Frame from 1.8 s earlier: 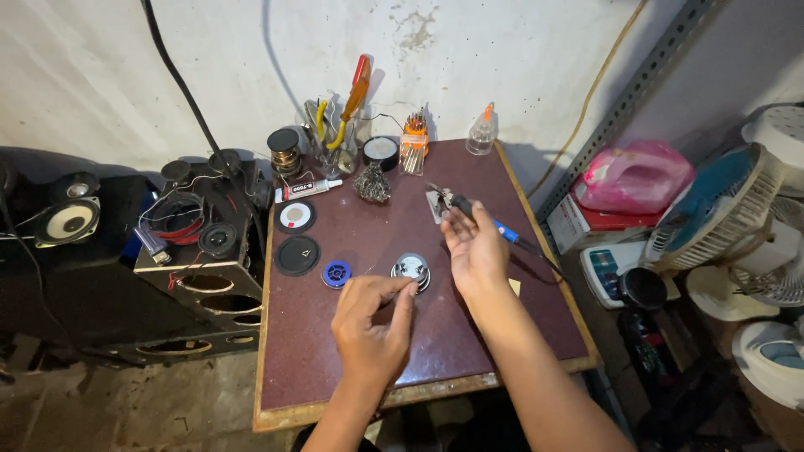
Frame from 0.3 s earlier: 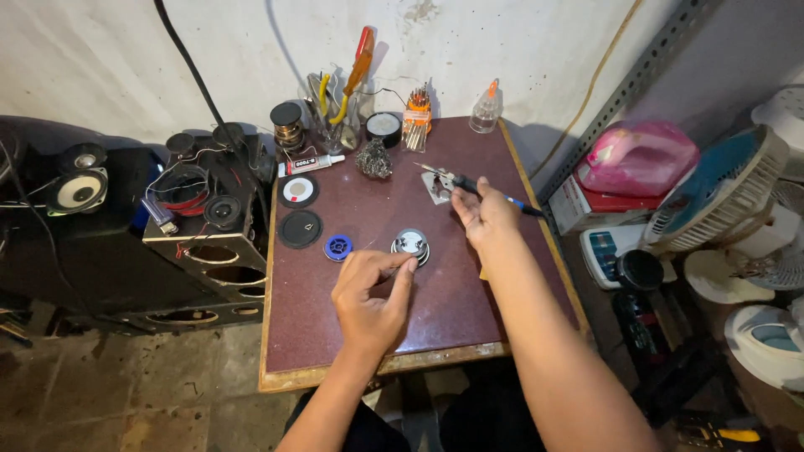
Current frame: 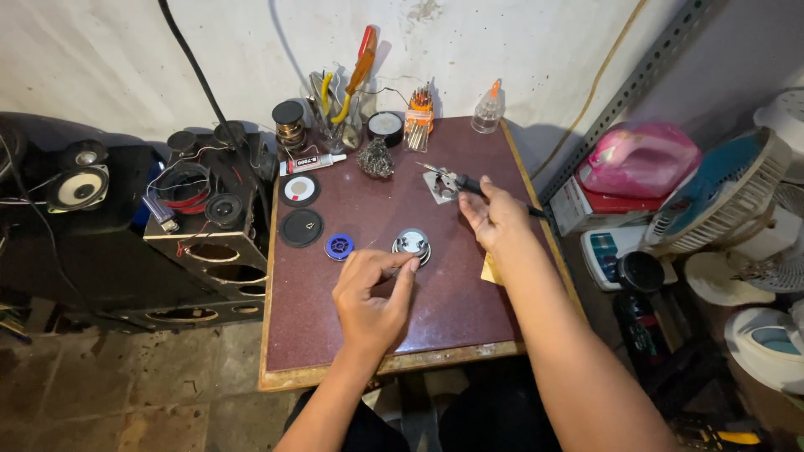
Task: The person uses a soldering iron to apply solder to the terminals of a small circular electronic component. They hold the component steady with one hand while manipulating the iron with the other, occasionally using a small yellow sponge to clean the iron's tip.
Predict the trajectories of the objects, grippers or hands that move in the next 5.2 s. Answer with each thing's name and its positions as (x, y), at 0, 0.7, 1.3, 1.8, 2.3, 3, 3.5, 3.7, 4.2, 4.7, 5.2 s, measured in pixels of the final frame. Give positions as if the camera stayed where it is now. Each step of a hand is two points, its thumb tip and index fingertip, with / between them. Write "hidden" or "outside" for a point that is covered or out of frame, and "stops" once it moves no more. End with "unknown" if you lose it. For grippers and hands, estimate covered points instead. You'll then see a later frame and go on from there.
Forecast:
small yellow sponge: (490, 270) (483, 261) (403, 216) (426, 220) (439, 213) (440, 207) (434, 239) (444, 219) (450, 216) (443, 247) (448, 221)
left hand: (415, 259)/(413, 260) (401, 257)/(408, 244) (423, 281)/(430, 267) (425, 287)/(431, 275) (431, 294)/(441, 285) (431, 296)/(444, 291) (434, 293)/(443, 287) (433, 295)/(445, 287) (432, 296)/(445, 290) stops
right hand: (487, 178)/(481, 185) (484, 282)/(494, 244) (462, 253)/(461, 242) (458, 264)/(465, 253) (469, 255)/(478, 244) (468, 259)/(478, 233) (446, 281)/(450, 273) (469, 263)/(474, 256) (471, 255)/(474, 254) (450, 286)/(456, 281) (466, 260)/(472, 260)

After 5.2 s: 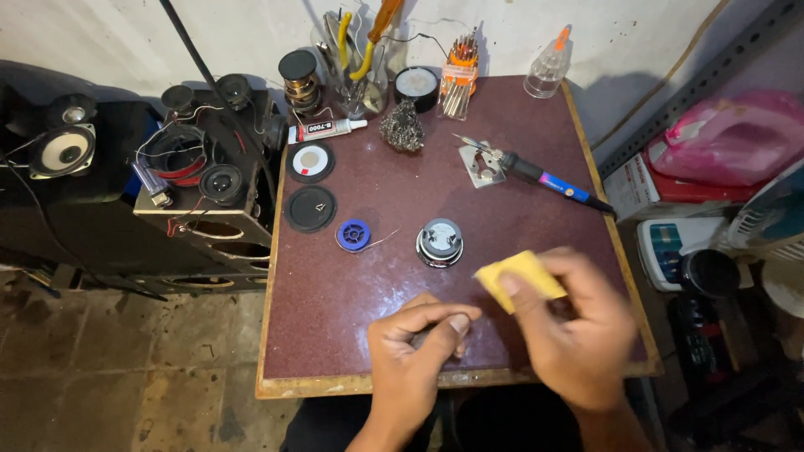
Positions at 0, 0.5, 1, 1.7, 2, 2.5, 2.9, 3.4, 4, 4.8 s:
small yellow sponge: (520, 280) (514, 288) (517, 287) (520, 284) (529, 279) (517, 288) (532, 303) (534, 303) stops
small round silver speaker: (438, 242) (438, 242) (438, 242) (438, 242) (438, 242) (438, 242) (438, 242) (438, 242) (438, 242) (477, 264)
thin black wire: (421, 336) (429, 352) (433, 342) (437, 352) (453, 346) (478, 337) (473, 319) (467, 301) (389, 300) (481, 349)
left hand: (463, 319)/(479, 315) (455, 314)/(473, 307) (464, 315)/(468, 301) (459, 315)/(462, 309) (454, 318)/(467, 314) (461, 331)/(469, 329) (433, 305)/(424, 288) (460, 305)/(458, 295) (418, 284)/(420, 283) (467, 346)/(468, 343)
right hand: (512, 276)/(520, 275) (503, 291)/(510, 283) (506, 288)/(512, 280) (510, 285)/(517, 286) (523, 275)/(530, 272) (512, 291)/(516, 291) (522, 310)/(534, 299) (486, 296)/(477, 291) (459, 256)/(451, 241) (485, 257)/(482, 227)

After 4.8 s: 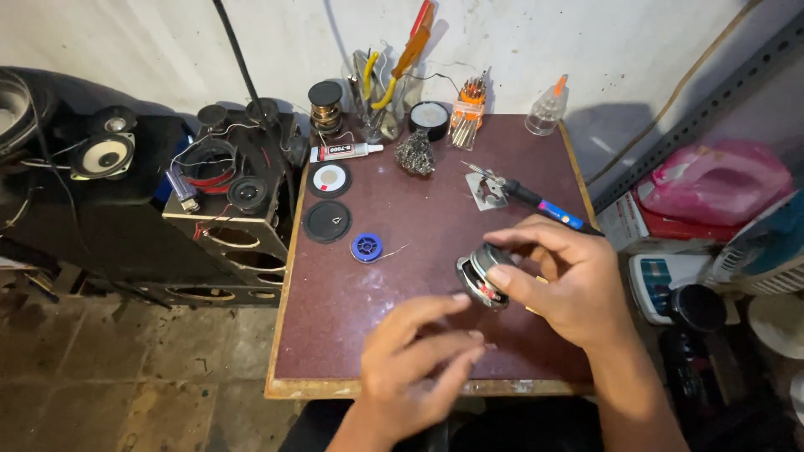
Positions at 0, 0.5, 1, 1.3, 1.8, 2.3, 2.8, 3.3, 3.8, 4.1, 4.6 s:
blue soldering iron: (540, 205) (540, 205) (540, 205) (540, 205) (540, 205) (540, 205) (541, 200) (555, 196) (576, 247) (565, 246) (565, 248)
small round silver speaker: (485, 274) (490, 285) (487, 284) (472, 265) (457, 254) stops
thin black wire: (489, 347) (497, 356) (500, 354) (491, 339) (408, 304) (403, 307) (405, 305) (406, 292) (411, 282) (418, 283) (420, 282)
left hand: (476, 344)/(477, 341) (488, 350)/(487, 348) (491, 349)/(490, 347) (485, 338)/(485, 338) (430, 296)/(430, 294) (427, 296)/(424, 295) (431, 297)/(431, 295) (432, 293)/(429, 288) (437, 282)/(441, 274) stops
right hand: (492, 267)/(490, 241) (486, 281)/(492, 253) (478, 282)/(485, 255) (467, 272)/(474, 237) (447, 263)/(453, 233) (526, 208)/(519, 224) (539, 189)/(537, 187) (548, 181)/(545, 200) (557, 235)/(559, 256) (544, 243)/(535, 247) (545, 247)/(541, 253)

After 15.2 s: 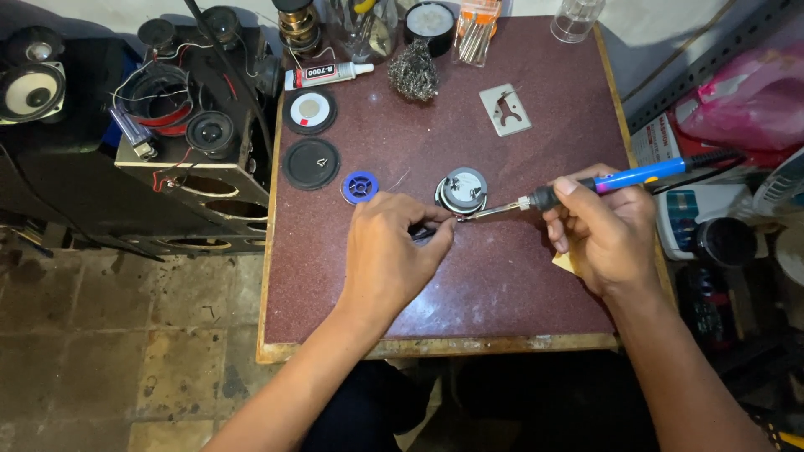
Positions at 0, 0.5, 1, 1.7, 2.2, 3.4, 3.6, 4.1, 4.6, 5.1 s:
blue soldering iron: (588, 186) (587, 186) (596, 187) (613, 182) (614, 168) (609, 231) (601, 231) (597, 227) (600, 229) (609, 221)
thin black wire: (423, 230) (424, 230) (423, 230) (412, 234) (425, 262) (456, 273) (455, 275) (454, 278) (453, 277) (432, 273)
left hand: (448, 227)/(446, 220) (450, 225)/(447, 219) (448, 230)/(447, 221) (438, 226)/(451, 221) (476, 239)/(486, 236) (503, 257)/(517, 255) (506, 257)/(519, 258) (511, 261)/(523, 260) (508, 261)/(520, 259) (488, 253)/(491, 249)
right hand: (562, 181)/(554, 188) (559, 183)/(554, 189) (568, 183)/(560, 189) (590, 181)/(571, 183) (588, 164)/(564, 138) (544, 253)/(569, 201) (537, 253)/(553, 203) (538, 251)/(552, 196) (536, 254)/(553, 194) (538, 234)/(565, 186)

